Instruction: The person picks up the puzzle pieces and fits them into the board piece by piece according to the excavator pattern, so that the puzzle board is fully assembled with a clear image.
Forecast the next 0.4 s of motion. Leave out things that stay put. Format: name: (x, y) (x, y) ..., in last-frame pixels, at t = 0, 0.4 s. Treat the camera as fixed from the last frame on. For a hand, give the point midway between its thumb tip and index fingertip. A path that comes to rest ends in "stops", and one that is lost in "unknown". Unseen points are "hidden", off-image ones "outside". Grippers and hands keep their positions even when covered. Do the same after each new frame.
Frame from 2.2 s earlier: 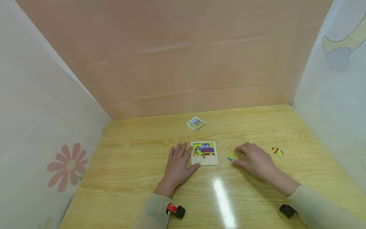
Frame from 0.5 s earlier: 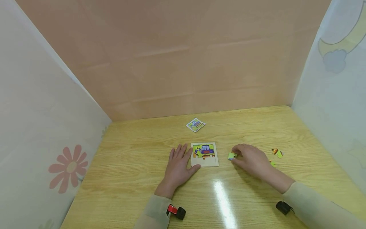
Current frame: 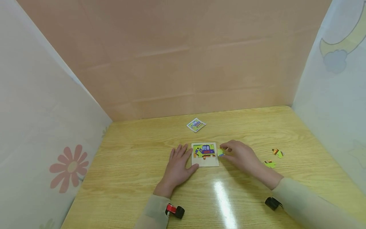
green puzzle piece with blue corner: (221, 152) (208, 155)
right hand: (225, 153) (213, 157)

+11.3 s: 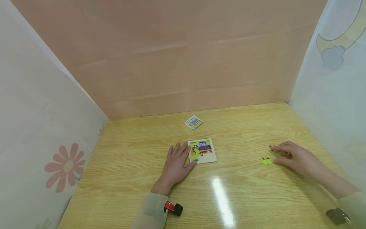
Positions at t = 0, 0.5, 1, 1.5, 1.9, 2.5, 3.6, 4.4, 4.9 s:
green puzzle piece with red and yellow track stripe: (274, 149) (275, 149) (275, 149) (274, 148) (273, 148) (273, 148) (262, 142) (233, 144) (217, 148)
right hand: (278, 157) (280, 152) (280, 152) (280, 151) (280, 151) (280, 150) (267, 142) (239, 144) (223, 148)

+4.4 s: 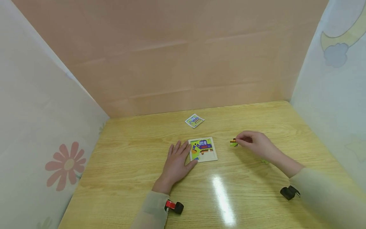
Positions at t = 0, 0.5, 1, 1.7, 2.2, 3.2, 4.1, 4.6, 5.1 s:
green puzzle piece with red and yellow track stripe: (234, 142) (218, 147) (211, 151) (210, 154) stops
right hand: (240, 143) (224, 147) (216, 149) (214, 152) (213, 154) (216, 155) (232, 138) (253, 138) (264, 141)

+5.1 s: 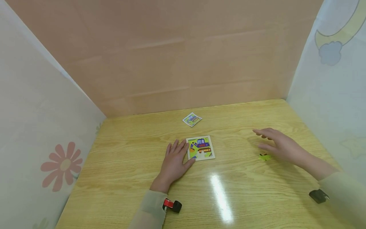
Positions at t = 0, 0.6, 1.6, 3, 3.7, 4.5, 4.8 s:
green puzzle piece with small dark red tabs: (265, 157) (265, 157) (264, 157) (246, 147) (213, 149) (200, 153) (200, 154)
right hand: (261, 140) (267, 152) (271, 160) (251, 150) (219, 150) (206, 156) (205, 157)

